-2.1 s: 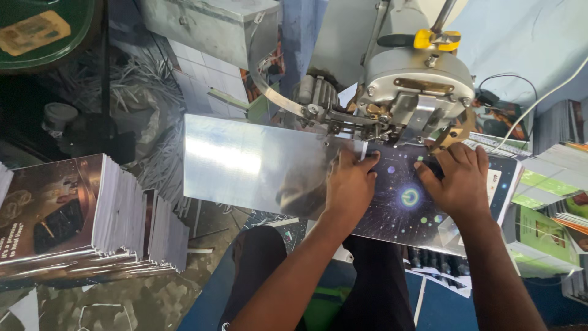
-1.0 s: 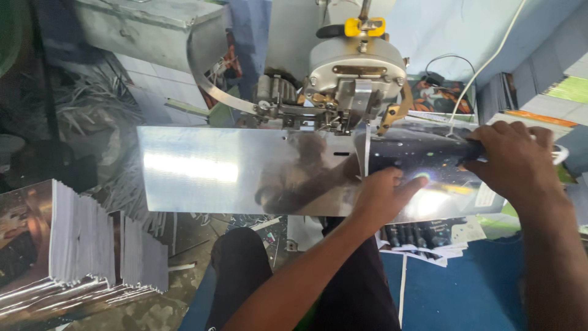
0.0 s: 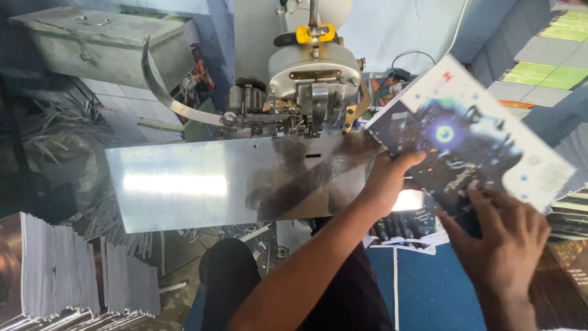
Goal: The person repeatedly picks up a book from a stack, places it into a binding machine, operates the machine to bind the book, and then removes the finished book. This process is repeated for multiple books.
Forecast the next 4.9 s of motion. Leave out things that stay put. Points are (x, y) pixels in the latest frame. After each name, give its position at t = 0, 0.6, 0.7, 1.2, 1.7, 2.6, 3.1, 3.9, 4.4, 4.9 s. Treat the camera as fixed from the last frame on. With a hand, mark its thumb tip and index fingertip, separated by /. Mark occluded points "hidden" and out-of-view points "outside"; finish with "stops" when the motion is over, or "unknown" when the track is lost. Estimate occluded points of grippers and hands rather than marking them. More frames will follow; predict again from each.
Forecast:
notebook with blue face and galaxy cover: (469, 147) (422, 174) (424, 176) (483, 173) (507, 200) (403, 219) stops
left hand: (419, 156)/(423, 152) (379, 173)/(383, 173) (380, 171)/(385, 170) (386, 168)/(381, 164) (379, 173)/(378, 167) (377, 172)/(377, 168) (377, 172)/(378, 168) (345, 177)/(340, 164) (286, 173)/(278, 157) (260, 170)/(251, 152)
right hand: (447, 220)/(477, 199) (449, 227)/(435, 216) (444, 230)/(434, 216) (484, 230)/(487, 215) (500, 238)/(505, 230) (439, 226)/(428, 230) (480, 190)/(470, 200) (418, 148)/(412, 140) (312, 166)/(309, 151) (275, 160)/(276, 140)

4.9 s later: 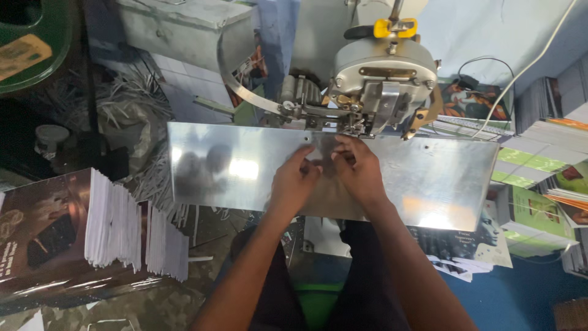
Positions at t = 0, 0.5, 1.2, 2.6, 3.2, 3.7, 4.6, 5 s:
notebook with blue face and galaxy cover: hidden hidden outside outside outside outside outside (89, 231)
left hand: (319, 166)/(311, 146) (282, 174)/(274, 148) (30, 208)/(2, 188) outside outside outside (100, 262)/(70, 246) (72, 215)/(64, 200)
right hand: (334, 158)/(338, 138) (326, 157)/(338, 138) (324, 162)/(340, 144) (331, 167)/(349, 154) (334, 170)/(351, 159) (224, 212)/(229, 191) (98, 218)/(92, 214) (156, 216)/(153, 207)

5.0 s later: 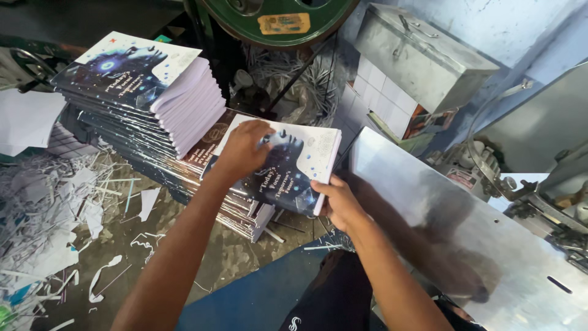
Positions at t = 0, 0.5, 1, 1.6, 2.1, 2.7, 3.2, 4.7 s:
notebook with blue face and galaxy cover: (274, 165) (283, 167) (291, 164) (303, 147) (356, 140) (393, 158) (397, 175) (431, 207)
left hand: (271, 147)/(272, 133) (292, 145)/(288, 129) (294, 139)/(285, 127) (229, 97)/(218, 81) (286, 161)/(292, 111) (353, 108)/(360, 91) (374, 123)/(380, 108) (403, 147)/(390, 126)
right hand: (314, 184)/(311, 174) (327, 185)/(322, 176) (335, 194)/(330, 184) (369, 189)/(357, 186) (427, 184)/(413, 190) (474, 168)/(454, 179) (474, 186)/(456, 192) (499, 218)/(506, 233)

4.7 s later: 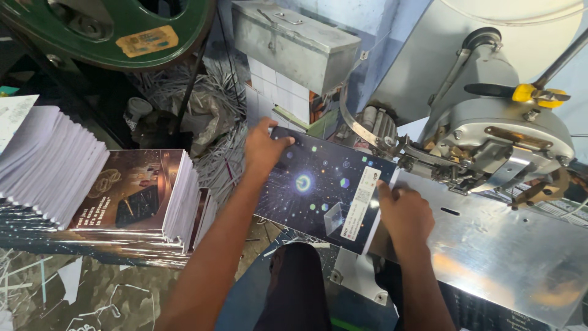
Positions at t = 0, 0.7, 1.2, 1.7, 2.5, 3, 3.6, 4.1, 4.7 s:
notebook with blue face and galaxy cover: (324, 190) (364, 201) (390, 211) (397, 215) (396, 215) (399, 217) (396, 218) (415, 224) (439, 232)
left hand: (291, 141)/(275, 125) (330, 152)/(315, 130) (354, 161)/(338, 143) (361, 163)/(339, 149) (360, 165)/(338, 156) (363, 165)/(350, 146) (361, 167)/(346, 147) (374, 183)/(371, 161) (393, 190)/(394, 168)
right hand: (379, 181)/(391, 191) (425, 200)/(430, 208) (450, 209)/(465, 218) (461, 214)/(483, 187) (471, 209)/(476, 192) (474, 210)/(478, 190) (472, 211)/(474, 191) (496, 221)/(501, 210) (521, 229)/(527, 211)

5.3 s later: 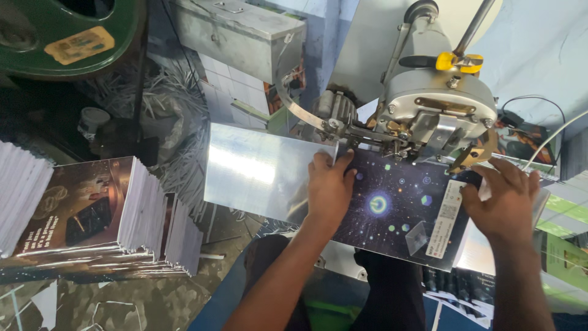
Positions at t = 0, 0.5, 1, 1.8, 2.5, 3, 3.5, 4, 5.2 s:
notebook with blue face and galaxy cover: (401, 208) (433, 217) (448, 221) (453, 221) (473, 229) (536, 234) outside outside (555, 252)
left hand: (353, 173)/(351, 152) (375, 187)/(377, 162) (385, 194)/(384, 168) (390, 195)/(390, 169) (413, 216)/(410, 185) (555, 269)/(509, 239) outside (519, 240)/(520, 235) (501, 252)/(498, 248)
right hand: (467, 190)/(476, 169) (419, 183)/(434, 164) (434, 187)/(447, 168) (439, 187)/(450, 168) (482, 222)/(489, 171) (575, 252)/outside outside (564, 323)/outside (547, 314)/(549, 292)

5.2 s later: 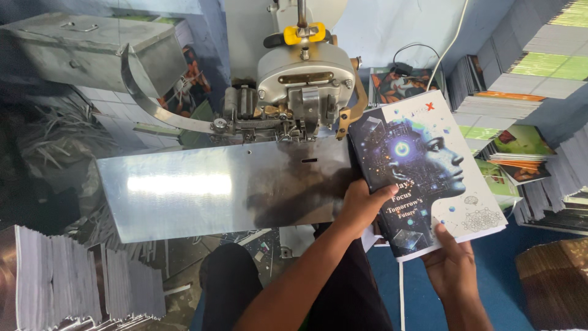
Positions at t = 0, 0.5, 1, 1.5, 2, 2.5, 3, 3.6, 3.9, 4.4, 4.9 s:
notebook with blue face and galaxy cover: (427, 175) (469, 166) (521, 177) (508, 161) (450, 214) (450, 214) (450, 214) (450, 214) (450, 214) (450, 214) hidden
left hand: (395, 189)/(395, 187) (387, 175)/(378, 179) (371, 176)/(373, 177) (371, 177)/(370, 178) (370, 176)/(368, 178) (369, 178)/(368, 179) (359, 178)/(357, 167) (289, 178)/(284, 164) (238, 184)/(234, 171) (124, 227)/(112, 216) outside
right hand: (441, 227)/(441, 208) (470, 222)/(473, 206) (520, 219)/(532, 204) (506, 192)/(510, 188) (474, 234)/(469, 243) (505, 181)/(493, 188) (434, 143)/(436, 132) (314, 169)/(311, 154) (275, 173)/(272, 154) (268, 171)/(267, 150) (269, 172)/(271, 151)

